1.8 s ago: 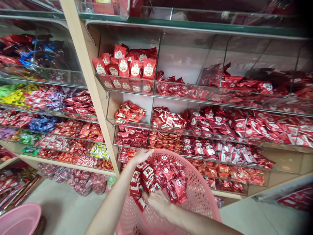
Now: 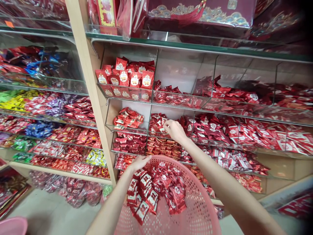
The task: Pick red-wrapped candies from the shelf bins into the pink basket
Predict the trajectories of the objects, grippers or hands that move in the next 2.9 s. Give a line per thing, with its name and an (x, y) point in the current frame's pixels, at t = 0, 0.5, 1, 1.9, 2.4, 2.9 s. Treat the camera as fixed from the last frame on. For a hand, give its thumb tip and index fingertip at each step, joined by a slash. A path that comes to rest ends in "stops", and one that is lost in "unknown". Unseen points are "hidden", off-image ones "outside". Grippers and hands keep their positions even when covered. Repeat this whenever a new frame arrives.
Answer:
red and white wrapped candy: (165, 126) (150, 182) (143, 207) hidden hidden hidden
right hand: (164, 127)/(164, 130) (153, 172)/(154, 176) (149, 199)/(150, 198) (146, 225)/(146, 229) (145, 234)/(144, 233) (157, 149)/(155, 152)

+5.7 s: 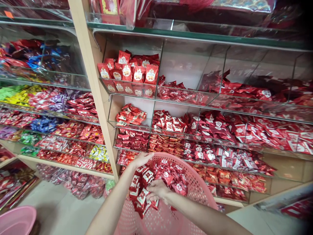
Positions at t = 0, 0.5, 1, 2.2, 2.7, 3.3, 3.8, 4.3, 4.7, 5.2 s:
pink plastic basket: (166, 201) (167, 200) (167, 195) hidden (167, 201) (167, 200) (167, 200) (167, 195) (168, 194) (168, 196)
red and white wrapped candy: hidden hidden (171, 120) (151, 167) (145, 200) hidden hidden hidden hidden hidden
right hand: (145, 187)/(149, 188) (150, 197)/(150, 198) (172, 121)/(168, 118) (156, 157)/(156, 161) (146, 187)/(150, 190) (151, 188)/(153, 189) (147, 191)/(149, 183) (153, 177)/(151, 177) (168, 126)/(165, 112) (166, 127)/(164, 111)

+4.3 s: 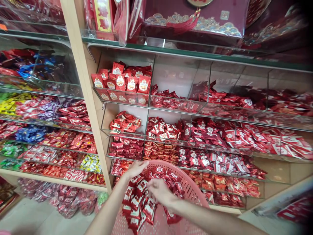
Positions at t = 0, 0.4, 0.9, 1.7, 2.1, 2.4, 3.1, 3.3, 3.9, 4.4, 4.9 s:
pink plastic basket: (163, 208) (164, 205) (163, 208) (163, 214) (163, 215) (163, 214) (163, 216) (163, 215) (163, 215) (163, 209) (164, 209)
right hand: (148, 188)/(146, 188) (162, 133)/(159, 120) (160, 134)/(158, 118) (155, 190)/(152, 160) (154, 223)/(149, 200) (151, 220)/(150, 203) (147, 215)/(148, 201) (147, 217)/(150, 200) (153, 214)/(150, 213) (158, 153)/(158, 156) (176, 131)/(171, 121)

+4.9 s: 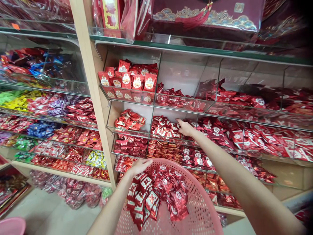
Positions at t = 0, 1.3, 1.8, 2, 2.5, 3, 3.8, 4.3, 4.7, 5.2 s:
red and white wrapped candy: hidden hidden hidden hidden hidden (175, 123) (151, 202) hidden hidden hidden
right hand: (181, 130)/(175, 120) (141, 204)/(139, 203) (142, 194)/(141, 193) (143, 190)/(142, 189) (172, 125)/(175, 120) (173, 124)/(177, 118) (157, 199)/(153, 199) (154, 199)/(153, 198) (154, 197)/(154, 196) (155, 195)/(154, 194)

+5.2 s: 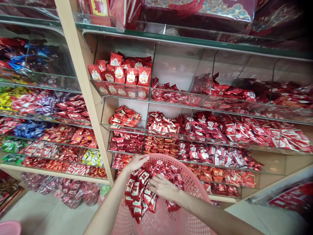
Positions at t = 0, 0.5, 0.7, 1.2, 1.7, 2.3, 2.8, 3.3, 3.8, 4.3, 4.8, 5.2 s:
red and white wrapped candy: hidden hidden (171, 126) (171, 127) (165, 134) (143, 177) hidden hidden hidden hidden hidden hidden
red and white wrapped candy: hidden hidden hidden hidden hidden hidden hidden hidden (157, 122) (157, 123) (151, 176) (148, 190)
right hand: (153, 189)/(151, 189) (160, 154)/(155, 150) (169, 125)/(173, 122) (169, 130)/(173, 124) (165, 140)/(164, 131) (148, 178)/(144, 177) (147, 177)/(141, 178) (152, 156)/(148, 153) (155, 131)/(156, 123) (158, 127)/(158, 121) (156, 177)/(151, 174) (152, 187)/(150, 188)

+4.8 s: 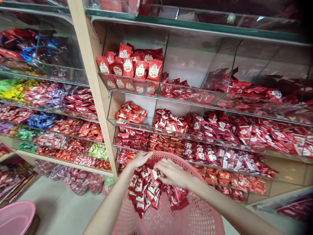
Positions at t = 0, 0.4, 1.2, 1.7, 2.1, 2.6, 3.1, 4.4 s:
red and white wrapped candy: (156, 174) (152, 187) hidden hidden hidden hidden hidden hidden
red and white wrapped candy: hidden hidden hidden hidden hidden (173, 119) (153, 172) hidden
right hand: (161, 176)/(156, 171) (156, 185)/(153, 185) (161, 145)/(158, 144) (168, 128)/(167, 126) (170, 130)/(168, 127) (171, 125)/(172, 122) (151, 164)/(154, 163) (159, 143)/(157, 144)

